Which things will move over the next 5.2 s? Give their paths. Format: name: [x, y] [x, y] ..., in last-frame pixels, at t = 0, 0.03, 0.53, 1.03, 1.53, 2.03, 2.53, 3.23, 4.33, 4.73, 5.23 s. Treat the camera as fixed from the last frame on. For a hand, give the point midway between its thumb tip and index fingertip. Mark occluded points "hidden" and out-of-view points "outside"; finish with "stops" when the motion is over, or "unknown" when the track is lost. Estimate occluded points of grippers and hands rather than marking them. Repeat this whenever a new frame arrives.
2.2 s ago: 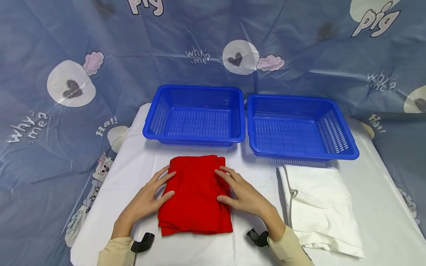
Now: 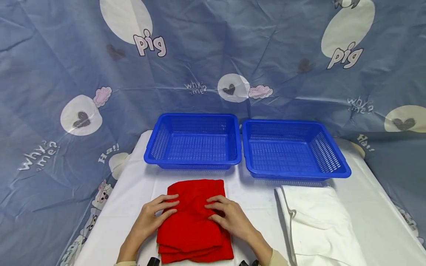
folded red garment with buttons: [193, 216] [193, 215] [191, 205] [195, 182] [197, 161] [197, 147] [197, 137] [199, 138] [201, 145] stops
left hand: [173, 207] [173, 207] [171, 200] [174, 177] [177, 156] [178, 141] [179, 128] [184, 129] [187, 144] stops
right hand: [202, 212] [202, 211] [204, 204] [209, 183] [211, 163] [210, 148] [210, 136] [209, 134] [212, 150] [212, 152] [209, 147]

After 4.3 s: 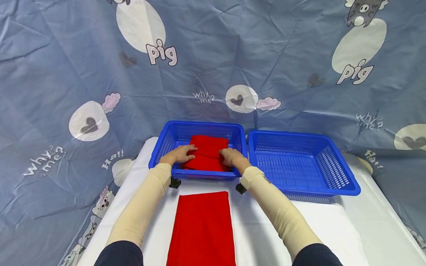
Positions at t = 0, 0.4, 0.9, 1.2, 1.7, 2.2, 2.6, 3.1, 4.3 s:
folded red garment with buttons: [208, 154] [207, 153] [207, 152] [215, 159] stops
left hand: [192, 152] [192, 153] [191, 150] [190, 149] [185, 161] [188, 178] [187, 189] [184, 210] [187, 222]
right hand: [218, 160] [217, 161] [214, 156] [213, 154] [215, 161] [216, 176] [219, 184] [223, 191] [223, 217]

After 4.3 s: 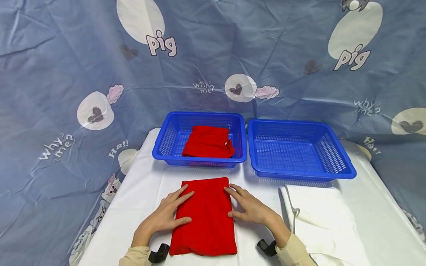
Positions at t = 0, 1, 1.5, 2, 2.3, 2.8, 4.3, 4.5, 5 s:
plain folded red garment: [204, 216] [205, 216] [205, 216] [207, 201] [208, 188] [207, 168] [207, 139] [207, 137] [207, 135]
left hand: [188, 206] [189, 207] [189, 209] [189, 193] [189, 181] [189, 162] [192, 129] stops
right hand: [222, 201] [216, 207] [215, 206] [218, 193] [219, 182] [220, 163] [218, 132] stops

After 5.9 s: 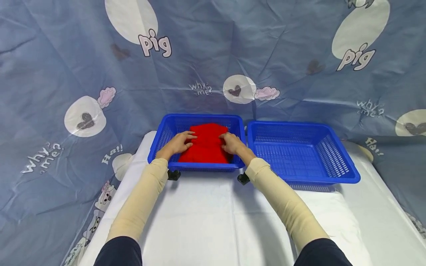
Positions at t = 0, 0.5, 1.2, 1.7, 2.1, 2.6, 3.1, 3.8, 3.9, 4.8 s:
folded white garment with gray trim: [335, 225] [335, 225] [335, 225] [335, 225] [335, 225] [338, 228] [336, 233] [334, 235] [335, 234] [349, 235]
left hand: [190, 140] [192, 138] [249, 182] [286, 206] [300, 215] [303, 220] [300, 223] [300, 220] [300, 220] [308, 222]
right hand: [216, 141] [220, 142] [300, 176] [334, 208] [340, 217] [339, 218] [338, 219] [338, 219] [338, 220] [351, 221]

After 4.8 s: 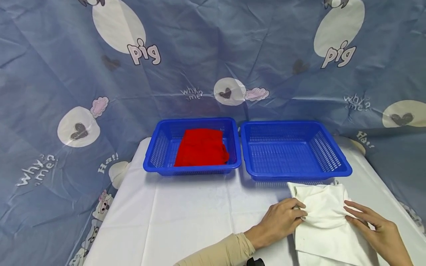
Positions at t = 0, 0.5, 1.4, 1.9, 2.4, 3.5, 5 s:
folded white garment with gray trim: [328, 225] [328, 214] [304, 166] [300, 156] [297, 155] [282, 151] [279, 153]
left hand: [300, 217] [299, 208] [279, 163] [274, 151] [272, 148] [262, 146] [264, 150]
right hand: [342, 214] [349, 206] [325, 160] [313, 147] [305, 144] [290, 143] [285, 156]

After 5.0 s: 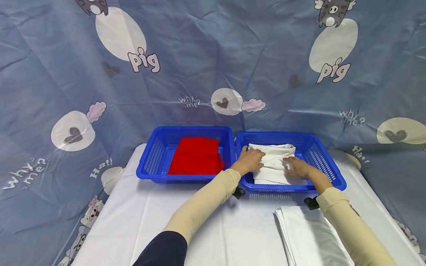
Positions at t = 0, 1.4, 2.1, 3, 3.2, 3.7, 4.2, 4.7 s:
plain folded white garment: [311, 240] [311, 240] [311, 240] [312, 241] [311, 239] [307, 221] [303, 216] [294, 193]
left hand: [259, 160] [284, 214] [290, 231] [293, 231] [291, 228] [287, 210] [284, 202] [277, 183]
right hand: [280, 166] [310, 216] [318, 233] [315, 230] [315, 230] [314, 215] [313, 210] [305, 192]

